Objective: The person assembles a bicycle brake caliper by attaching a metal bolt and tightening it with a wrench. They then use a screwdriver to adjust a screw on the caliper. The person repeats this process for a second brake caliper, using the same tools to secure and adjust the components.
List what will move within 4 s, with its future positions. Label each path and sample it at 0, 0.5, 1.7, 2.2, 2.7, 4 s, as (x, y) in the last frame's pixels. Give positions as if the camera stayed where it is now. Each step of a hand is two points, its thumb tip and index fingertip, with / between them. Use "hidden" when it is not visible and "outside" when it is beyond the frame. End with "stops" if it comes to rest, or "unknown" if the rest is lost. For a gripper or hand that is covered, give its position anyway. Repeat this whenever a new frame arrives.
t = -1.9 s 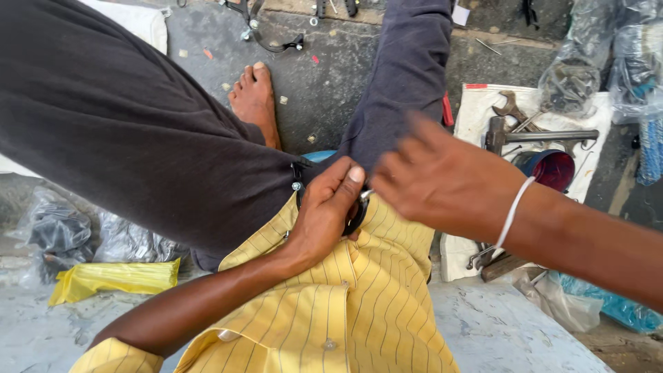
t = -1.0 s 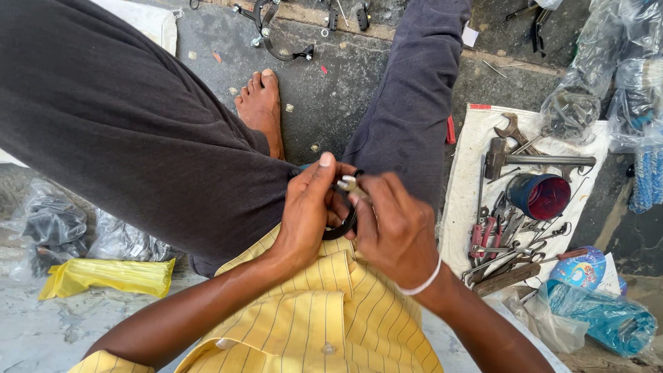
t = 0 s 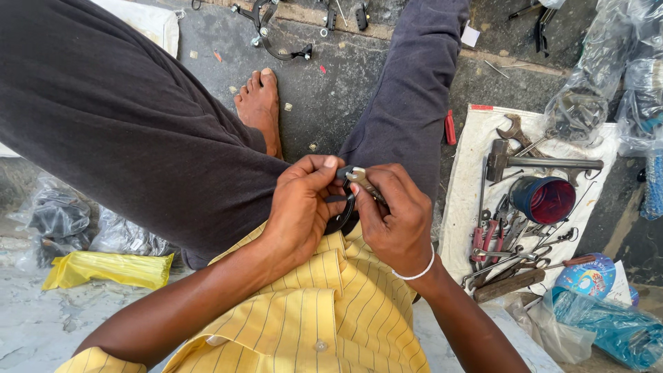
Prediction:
black bicycle brake caliper: (343, 205) (346, 203) (353, 196) (355, 190) (360, 191) outside
small silver wrench: (368, 186) (368, 170) (379, 173) (393, 177) (381, 170) hidden
left hand: (328, 157)/(340, 164) (337, 151)/(367, 173) (346, 152)/(377, 175) (346, 154)/(378, 168) (354, 147)/(379, 175) outside
right hand: (359, 182)/(365, 177) (357, 174)/(367, 173) (414, 169)/(383, 160) (401, 172)/(393, 166) (407, 169)/(394, 155) (419, 210)/(426, 206)

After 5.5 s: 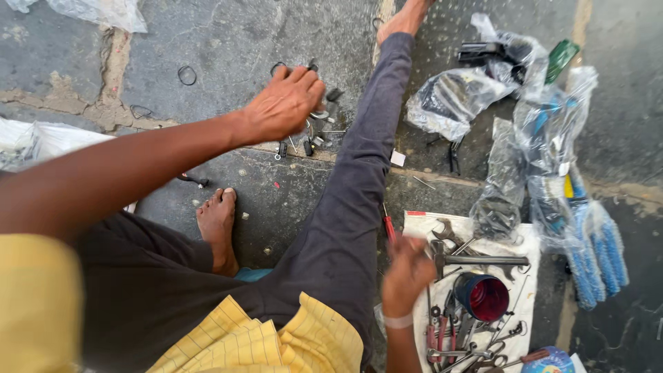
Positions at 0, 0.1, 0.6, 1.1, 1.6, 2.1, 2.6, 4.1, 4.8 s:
black bicycle brake caliper: (323, 102) (332, 137) (302, 269) (271, 248) (246, 237) (233, 237) (234, 238) (237, 232) (249, 242)
small silver wrench: hidden (412, 226) (397, 250) (357, 240) (336, 233) (317, 247) (323, 238) (334, 233) (341, 215)
short piece of brake cable: hidden hidden hidden hidden (286, 220) (268, 222) (270, 219) (264, 223) (295, 233)
left hand: (314, 104)/(311, 96) (325, 115)/(314, 116) (265, 213)/(298, 230) (270, 241)/(307, 212) (258, 238)/(293, 210) (245, 262)/(289, 216) (257, 254)/(283, 217) (247, 219)/(276, 234) (264, 249)/(282, 254)
right hand: (416, 238)/(397, 241) (401, 210)/(390, 195) (381, 235)/(363, 240) (383, 213)/(357, 219) (340, 247)/(332, 250) (316, 258)/(313, 262) (318, 250)/(324, 258) (309, 239)/(321, 209) (315, 228)/(323, 206)

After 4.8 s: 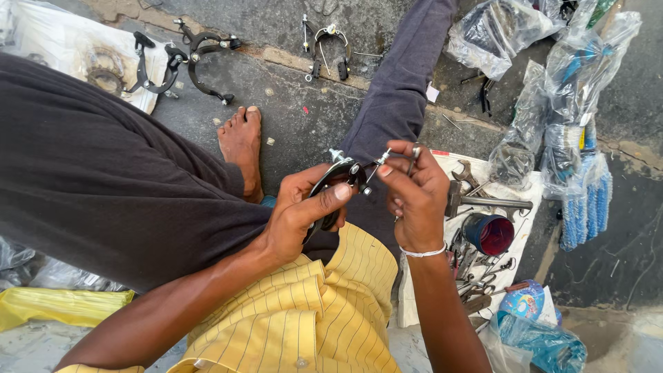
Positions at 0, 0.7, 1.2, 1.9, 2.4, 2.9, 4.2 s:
black bicycle brake caliper: (342, 178) (347, 185) (352, 178) (362, 199) (370, 211) (371, 215) (378, 221)
small silver wrench: (413, 160) (479, 126) (400, 245) (389, 220) (419, 203) (426, 191) (432, 206)
short piece of brake cable: (373, 173) (419, 146) (434, 137) (457, 122) hidden hidden hidden
left hand: (344, 186)/(352, 193) (355, 205)/(363, 182) (352, 207)/(363, 165) (366, 239)/(371, 178) (374, 251)/(369, 193) (376, 255)/(374, 187) (379, 263)/(383, 192)
right hand: (383, 170)/(391, 146) (455, 126)/(448, 135) (384, 209)/(384, 176) (377, 195)/(376, 186) (404, 184)/(410, 180) (406, 183)/(411, 182) (413, 187)/(420, 181)

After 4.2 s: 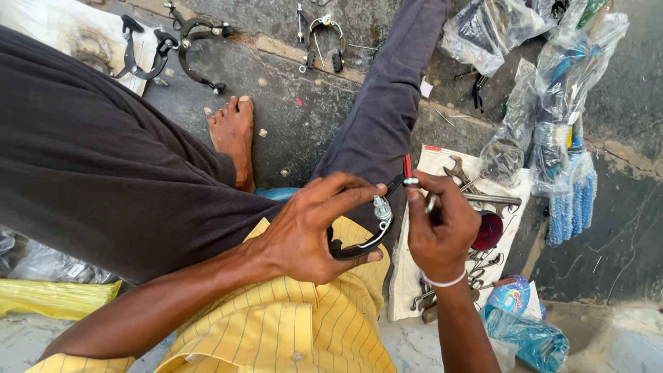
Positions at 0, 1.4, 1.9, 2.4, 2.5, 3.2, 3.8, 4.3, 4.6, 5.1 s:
black bicycle brake caliper: (377, 218) (384, 221) (370, 212) (312, 136) (293, 125) (291, 157) (278, 157) (270, 155) (265, 161) (263, 166)
small silver wrench: (431, 203) (454, 190) (438, 179) (463, 159) hidden hidden hidden hidden hidden hidden
red-handled screwdriver: (407, 164) (407, 164) (407, 164) (407, 164) (407, 164) (355, 240) (304, 245) (300, 242) (289, 240) (285, 251)
left hand: (377, 259)/(383, 188) (376, 263)/(391, 194) (375, 251)/(383, 184) (289, 115)/(299, 125) (264, 108)/(282, 107) (253, 128)/(264, 165) (244, 133)/(254, 170) (234, 133)/(247, 169) (228, 137)/(241, 173) (225, 144)/(240, 168)
right hand: (412, 183)/(419, 177) (422, 172)/(428, 185) (409, 171)/(404, 170) (441, 156)/(433, 153) (415, 158)/(407, 166) (361, 258)/(371, 230) (303, 257)/(316, 235) (291, 261)/(309, 250) (296, 265)/(310, 241) (298, 271)/(305, 267)

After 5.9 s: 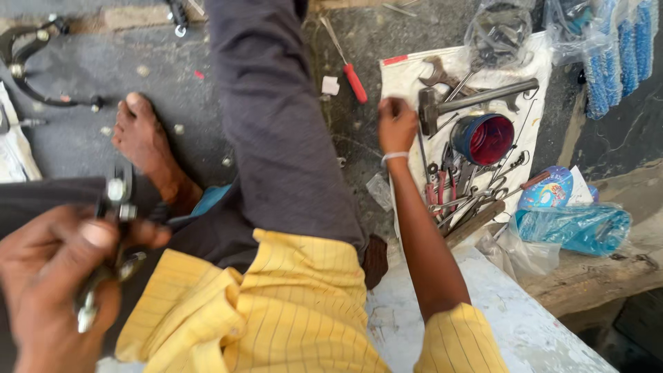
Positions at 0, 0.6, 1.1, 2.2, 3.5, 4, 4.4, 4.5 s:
black bicycle brake caliper: (119, 233) (215, 211) (234, 241) (216, 281) (237, 300) (239, 290) (232, 291) (232, 304)
small silver wrench: hidden hidden (261, 239) (230, 286) (233, 279) (247, 278) (259, 242) (236, 293)
left hand: (110, 226)/(104, 244) (206, 228)/(210, 167) (244, 265)/(231, 197) (224, 304)/(233, 257) (220, 247)/(232, 258) (214, 246)/(239, 261) (213, 246)/(241, 252) (215, 241)/(243, 258)
right hand: (383, 105)/(377, 109) (390, 102)/(381, 107) (273, 251)/(269, 240) (232, 291)/(221, 275) (253, 281)/(252, 274) (286, 295)/(249, 276) (281, 258)/(272, 250) (253, 287)/(242, 286)

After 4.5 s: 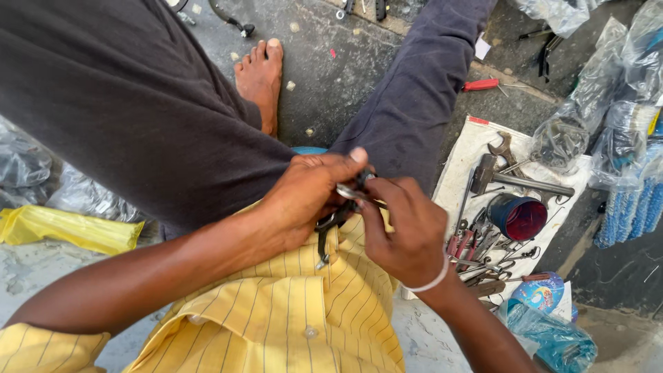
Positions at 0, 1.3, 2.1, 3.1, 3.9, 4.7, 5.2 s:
black bicycle brake caliper: (338, 212) (351, 201) (349, 203) (352, 200) (356, 204) (349, 197) (332, 169)
small silver wrench: (360, 198) (425, 146) (389, 199) (401, 162) (403, 190) (390, 176) (445, 168)
left hand: (363, 152)/(368, 179) (358, 151)/(376, 165) (359, 148)/(380, 160) (360, 155)/(378, 169) (363, 158)/(379, 172) (362, 146)/(370, 182) (328, 117)/(342, 149)
right hand: (372, 202)/(376, 191) (435, 158)/(430, 154) (389, 193)/(387, 193) (432, 169)/(406, 148) (404, 200)/(408, 197) (384, 176)/(403, 178) (419, 176)/(424, 168)

